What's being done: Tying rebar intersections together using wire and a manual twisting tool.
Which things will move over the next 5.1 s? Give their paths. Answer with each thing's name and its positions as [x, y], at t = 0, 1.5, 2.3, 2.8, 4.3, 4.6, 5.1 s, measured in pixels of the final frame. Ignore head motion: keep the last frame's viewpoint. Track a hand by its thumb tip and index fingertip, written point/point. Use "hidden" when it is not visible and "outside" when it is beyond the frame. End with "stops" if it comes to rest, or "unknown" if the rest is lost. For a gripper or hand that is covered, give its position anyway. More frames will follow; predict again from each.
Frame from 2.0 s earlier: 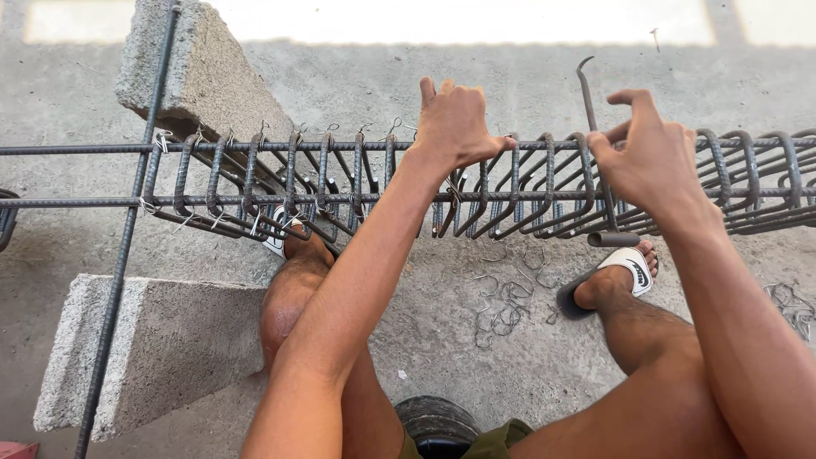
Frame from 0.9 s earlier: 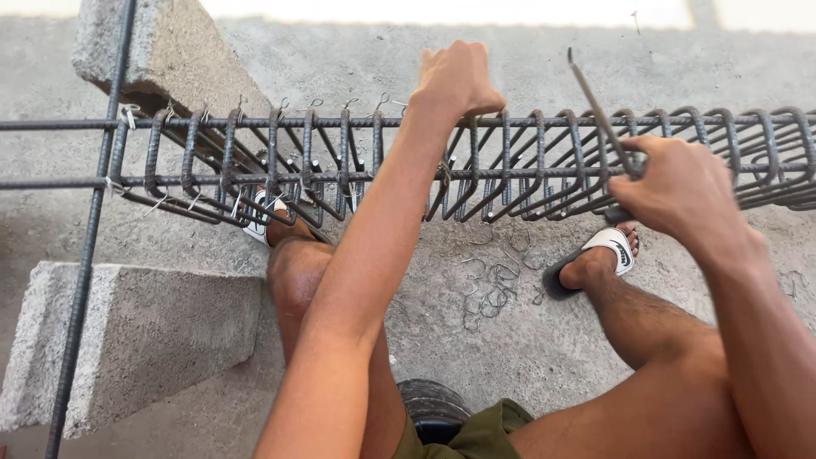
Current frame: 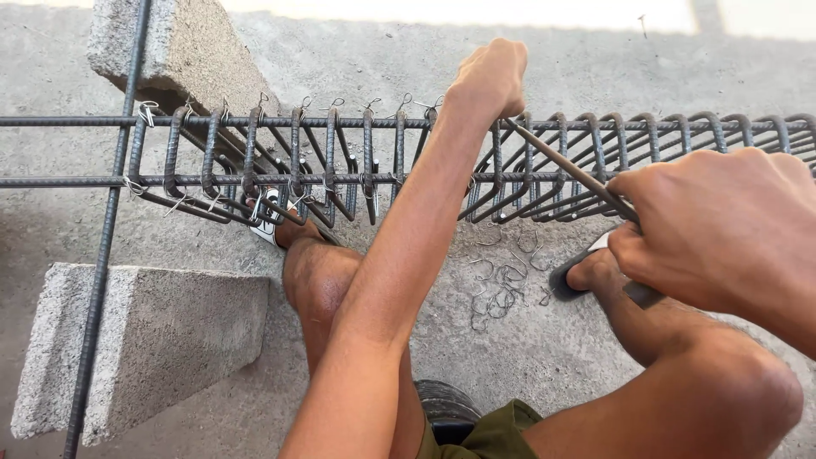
hooked metal twisting tool with T-handle: [580, 176] [565, 203] [556, 207] [540, 208] [535, 213] [529, 217] [526, 213]
left hand: [504, 100]/[507, 100] [499, 117]/[499, 107] [500, 101]/[507, 93] [490, 96]/[496, 94] [488, 88]/[486, 101] [493, 90]/[487, 100] [495, 101]/[485, 110]
right hand: [632, 233]/[679, 258] [591, 259]/[597, 221] [578, 261]/[584, 224] [567, 273]/[566, 243] [577, 273]/[554, 267] [562, 277]/[554, 273] [561, 285]/[553, 278]

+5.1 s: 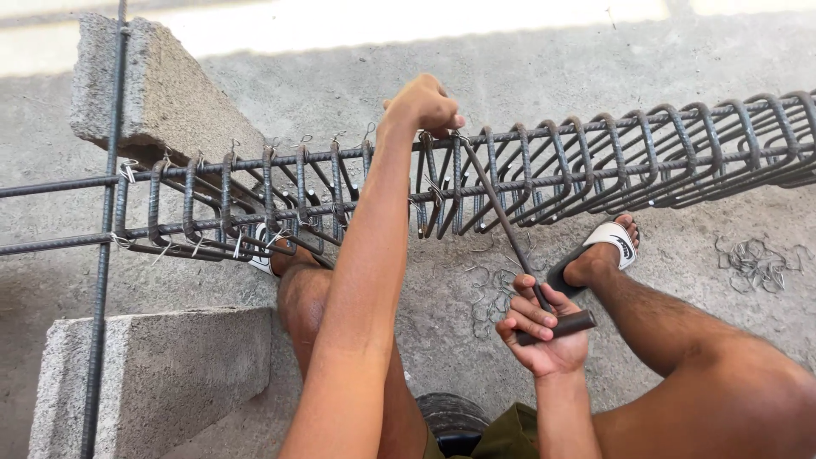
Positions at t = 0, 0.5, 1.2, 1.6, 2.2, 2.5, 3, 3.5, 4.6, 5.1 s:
hooked metal twisting tool with T-handle: [504, 221] [534, 222] [542, 221] [576, 214] [578, 142] [554, 147] [522, 143] [505, 142] [451, 204] [457, 195]
left hand: [464, 114]/[455, 124] [474, 134]/[464, 130] [472, 122]/[461, 128] [494, 139]/[454, 125] [461, 145]/[449, 126] [459, 144]/[454, 125] [453, 172]/[443, 121] [449, 177]/[457, 126] [391, 94]/[395, 105] [391, 98]/[390, 107]
right hand: [546, 288]/[537, 281] [585, 271]/[556, 265] [586, 269]/[567, 272] [647, 258]/[628, 255] [629, 196]/[617, 192] [606, 195]/[600, 191] [560, 179]/[549, 178] [541, 171]/[531, 180] [452, 267]/[446, 255] [453, 258]/[448, 246]

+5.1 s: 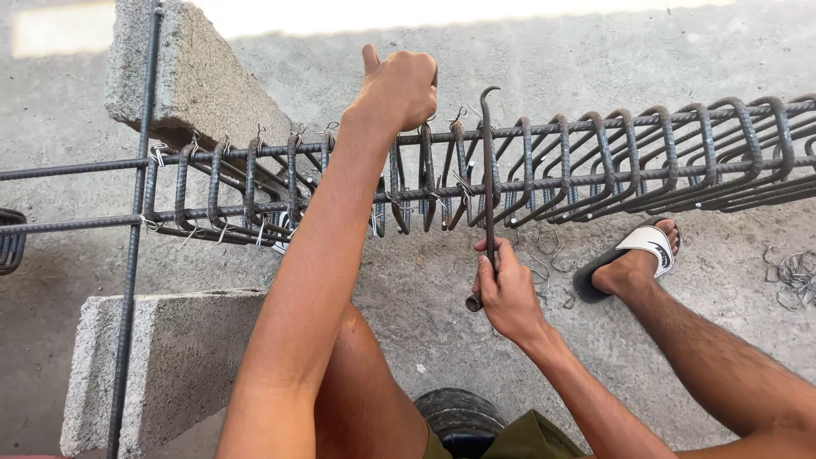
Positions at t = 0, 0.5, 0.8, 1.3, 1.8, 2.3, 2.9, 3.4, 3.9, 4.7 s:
hooked metal twisting tool with T-handle: [490, 195] [478, 188] [490, 188] [487, 191] [484, 185] [518, 176] [505, 176] [488, 155] [479, 164] [483, 161]
left hand: [424, 91]/[423, 100] [424, 89]/[423, 101] [423, 90]/[423, 99] [417, 95]/[417, 105] [417, 95]/[416, 103] [417, 96]/[412, 105] [415, 100]/[412, 105] [412, 100]/[409, 109] [410, 97]/[407, 108] [408, 94]/[406, 106]
right hand: [481, 261]/[477, 248] [482, 251]/[466, 238] [495, 248]/[478, 237] [493, 246]/[477, 236] [491, 245]/[475, 234] [518, 228]/[503, 217] [499, 233]/[487, 222] [485, 218]/[471, 206] [480, 221]/[465, 215] [485, 219]/[470, 214]

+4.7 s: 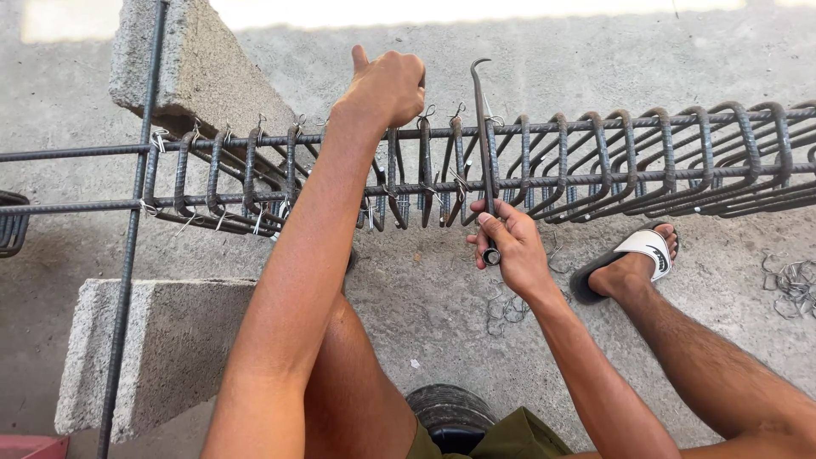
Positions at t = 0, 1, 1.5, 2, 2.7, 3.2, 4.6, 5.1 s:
hooked metal twisting tool with T-handle: [486, 158] [547, 160] [538, 167] [515, 178] [554, 167] [538, 167] [540, 149] [573, 104]
thin tie wire: [492, 120] [492, 120] [492, 120] [492, 120] [492, 120] [492, 120] [484, 120] [483, 148]
left hand: [413, 90]/[410, 101] [417, 94]/[413, 100] [417, 96]/[413, 103] [415, 95]/[412, 101] [414, 97]/[410, 106] [415, 100]/[411, 108] [482, 112]/[493, 113] [467, 131]/[492, 128]
right hand: [485, 216]/[471, 210] [543, 218]/[526, 206] [538, 220]/[521, 210] [515, 239]/[502, 226] [549, 223]/[531, 212] [539, 226]/[521, 215] [521, 218]/[509, 206] [578, 140]/[596, 94]

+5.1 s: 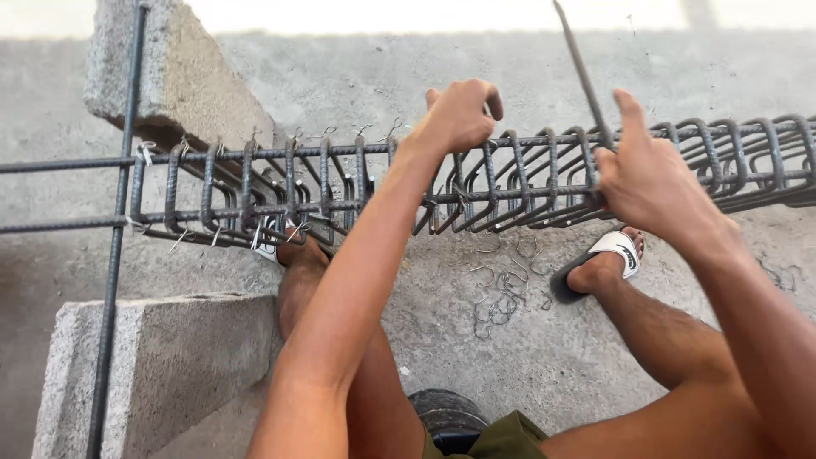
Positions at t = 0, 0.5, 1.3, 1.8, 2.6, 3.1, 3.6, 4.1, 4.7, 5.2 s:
hooked metal twisting tool with T-handle: [593, 106] [607, 130] [677, 156] [658, 149] [651, 168] [672, 165] stops
thin tie wire: hidden hidden hidden hidden hidden [547, 224] [553, 223] hidden hidden [578, 224]
left hand: [472, 127]/[499, 123] [477, 122]/[490, 120] [497, 315]/[504, 299] [491, 294]/[492, 285] [521, 380]/[502, 368] [525, 221]/[532, 221] [537, 203]/[543, 212] [568, 226]/[577, 232] [593, 208]/[599, 240] [562, 219]/[569, 258]
right hand: [596, 146]/[619, 92] [617, 185]/[623, 137] [681, 216]/[696, 168] [658, 229]/[677, 176] [645, 227]/[666, 187] [573, 249]/[568, 211] [553, 243]/[554, 244] [590, 256]/[581, 245] [608, 246]/[603, 234] [574, 246]/[571, 246]

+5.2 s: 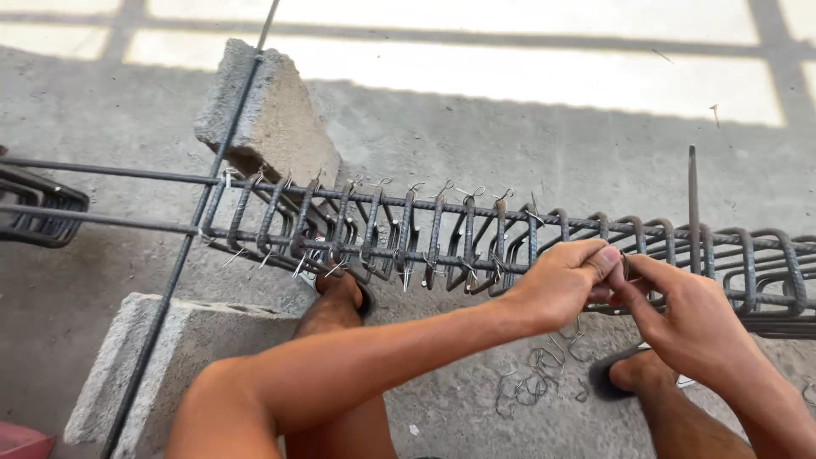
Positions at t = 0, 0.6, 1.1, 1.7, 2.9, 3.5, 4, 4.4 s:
thin tie wire: [625, 263] [620, 251] [628, 249] [611, 274] [614, 342] [592, 326] [595, 299] [611, 291]
left hand: [611, 254]/[613, 289] [616, 226]/[611, 262] [637, 231]/[607, 269] [621, 262]/[582, 289] [610, 336]/[556, 341] [592, 323]/[544, 340] [598, 283]/[582, 329] [605, 271]/[582, 313]
right hand: [618, 283]/[614, 285] [609, 278]/[615, 281] [608, 269]/[609, 277] [636, 282]/[612, 333] [631, 354]/[648, 383] [609, 334]/[622, 371] [620, 320]/[603, 309] [652, 316]/[626, 314]

